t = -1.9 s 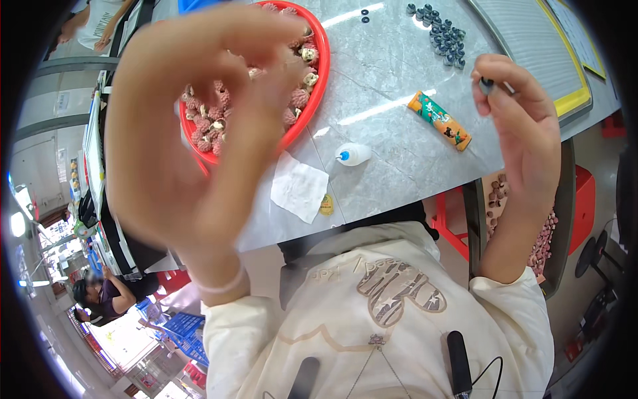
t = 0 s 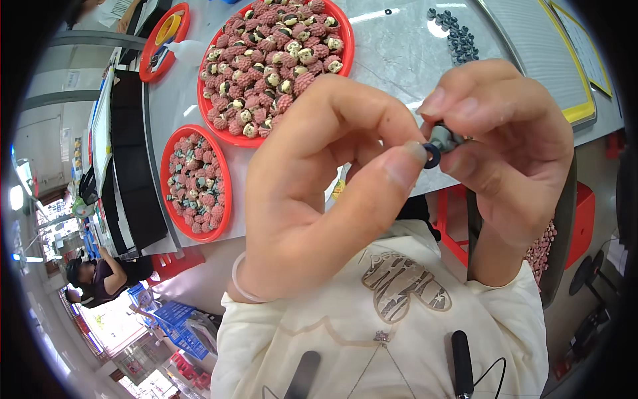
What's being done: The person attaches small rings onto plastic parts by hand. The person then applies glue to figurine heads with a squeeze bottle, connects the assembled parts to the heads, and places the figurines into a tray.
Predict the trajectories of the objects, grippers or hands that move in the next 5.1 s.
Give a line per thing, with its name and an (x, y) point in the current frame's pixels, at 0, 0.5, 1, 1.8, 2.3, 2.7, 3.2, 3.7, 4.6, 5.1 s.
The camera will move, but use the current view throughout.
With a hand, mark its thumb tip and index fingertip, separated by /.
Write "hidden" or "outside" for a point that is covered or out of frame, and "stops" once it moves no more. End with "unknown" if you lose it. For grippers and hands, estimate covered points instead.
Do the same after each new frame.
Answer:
squeeze glue bottle with blue nozzle: (368, 143) (368, 143) (368, 143) (368, 143) (368, 143) (368, 143) (412, 134) (476, 147) (488, 171) (420, 91)
small dark ring: (430, 156) (435, 154) (439, 187) hidden hidden hidden hidden hidden hidden hidden
gray-blue plastic figurine body: (445, 138) (444, 150) (442, 178) (510, 73) (481, 62) hidden hidden hidden hidden hidden
pink and cream figurine head: hidden hidden hidden hidden hidden hidden (306, 169) (340, 175) (351, 178) (357, 171)
left hand: (399, 154)/(391, 132) (403, 168)/(383, 127) (436, 195)/(410, 160) (259, 78)/(258, 61) (290, 70)/(293, 59) (247, 79)/(243, 67) (302, 184)/(301, 151) (326, 187)/(345, 147) (343, 186)/(357, 151) (348, 179)/(354, 149)
right hand: (445, 170)/(453, 126) (427, 182)/(467, 138) (435, 218)/(467, 175) (508, 80)/(503, 63) (488, 70)/(486, 55) (462, 108)/(458, 77) (408, 134)/(399, 109) (489, 180)/(487, 109) (567, 207)/(531, 115) (443, 107)/(454, 63)

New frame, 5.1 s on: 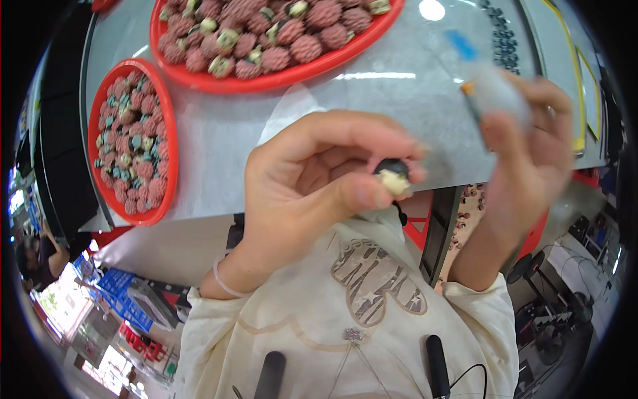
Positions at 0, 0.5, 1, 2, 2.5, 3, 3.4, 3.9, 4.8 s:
squeeze glue bottle with blue nozzle: (493, 96) (397, 74) (397, 74) (397, 74) (397, 74) (397, 74) (397, 74) (397, 74) (524, 174)
pink and cream figurine head: (392, 176) (379, 170) (392, 178) (403, 197) (395, 200) (352, 193) hidden hidden hidden
gray-blue plastic figurine body: hidden hidden (534, 112) (439, 193) (417, 197) (380, 196) hidden hidden hidden
left hand: (391, 193)/(379, 136) (377, 199)/(375, 141) (402, 199)/(378, 129) (399, 236)/(388, 155) (397, 246)/(386, 175) (372, 219)/(368, 161) (146, 51)/(159, 14) (201, 3)/outside (374, 212)/(359, 136)
right hand: (491, 115)/(513, 74) (518, 77)/(523, 68) (537, 112)/(532, 86) (427, 230)/(457, 195) (406, 219)/(444, 203) (409, 209)/(420, 205) (518, 167)/(508, 121) (421, 94)/(421, 60) (555, 208)/(548, 127)

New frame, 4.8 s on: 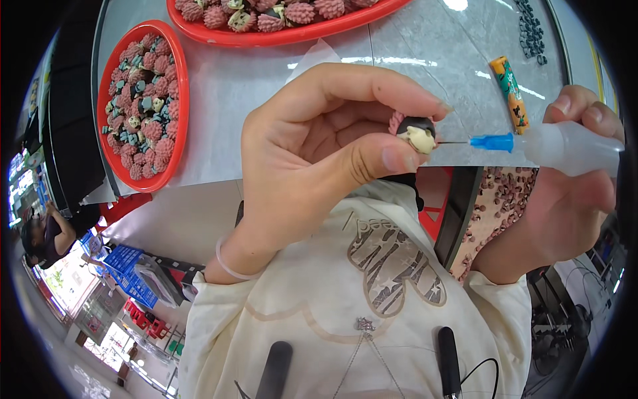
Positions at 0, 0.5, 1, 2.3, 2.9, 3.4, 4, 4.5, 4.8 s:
squeeze glue bottle with blue nozzle: (565, 149) (563, 166) (559, 199) (435, 58) stops
pink and cream figurine head: (414, 133) (416, 137) (422, 145) (422, 148) (430, 160) (431, 171) (445, 204) (421, 170) (378, 162)
gray-blue plastic figurine body: hidden hidden hidden hidden (474, 165) (462, 175) (468, 206) (448, 181) (376, 196)
left hand: (425, 161)/(404, 84) (430, 161)/(412, 85) (436, 175)/(420, 99) (435, 174)/(435, 117) (440, 184)/(406, 110) (438, 191)/(416, 134) (427, 239)/(423, 178) (431, 248)/(425, 144) (404, 292)/(404, 131)
right hand: (589, 193)/(582, 111) (577, 188)/(569, 120) (571, 202)/(566, 141) (560, 70)/(566, 62) (467, 196)/(495, 151) (463, 183)/(477, 169) (464, 196)/(484, 202) (432, 193)/(463, 191) (428, 223)/(442, 196)

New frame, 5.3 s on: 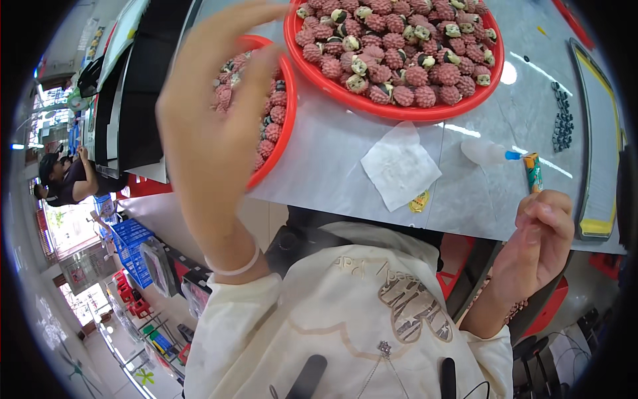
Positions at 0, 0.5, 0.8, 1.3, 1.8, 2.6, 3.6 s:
squeeze glue bottle with blue nozzle: (484, 152) (484, 152) (495, 153) (553, 236) (544, 230) (535, 178) (484, 150)
pink and cream figurine head: hidden hidden (429, 178) (448, 203) (453, 209) (458, 217) (458, 216)
left hand: (278, 50)/(269, 16) (376, 73)/(384, 60) (435, 207)/(434, 153) (450, 222)/(452, 171) (462, 222)/(456, 177) (468, 227)/(460, 189) (463, 224)/(463, 189)
right hand: (533, 233)/(540, 204) (528, 181)/(536, 157) (490, 164)/(497, 132) (544, 267)/(566, 202) (546, 252)/(561, 196) (530, 199)/(557, 170) (569, 204)/(576, 183)

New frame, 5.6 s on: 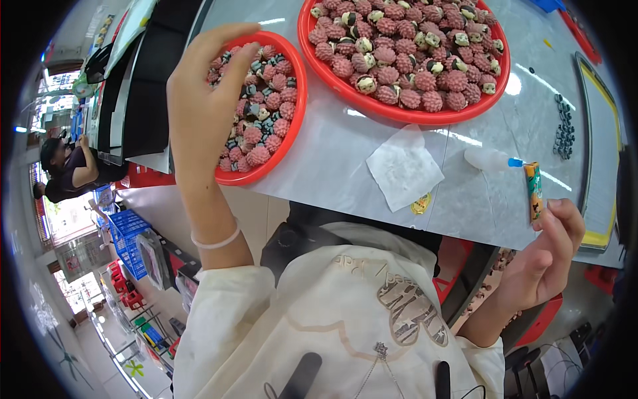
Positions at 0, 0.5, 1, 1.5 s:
squeeze glue bottle with blue nozzle: (487, 159) (487, 159) (505, 186) (546, 228)
pink and cream figurine head: hidden (325, 59) (430, 190) (448, 194)
left hand: (256, 54)/(260, 32) (330, 65)/(325, 47) (431, 204)/(433, 156) (449, 203)/(457, 167)
right hand: (545, 266)/(543, 215) (555, 222)/(553, 201) (496, 196)/(503, 160) (554, 264)/(565, 194)

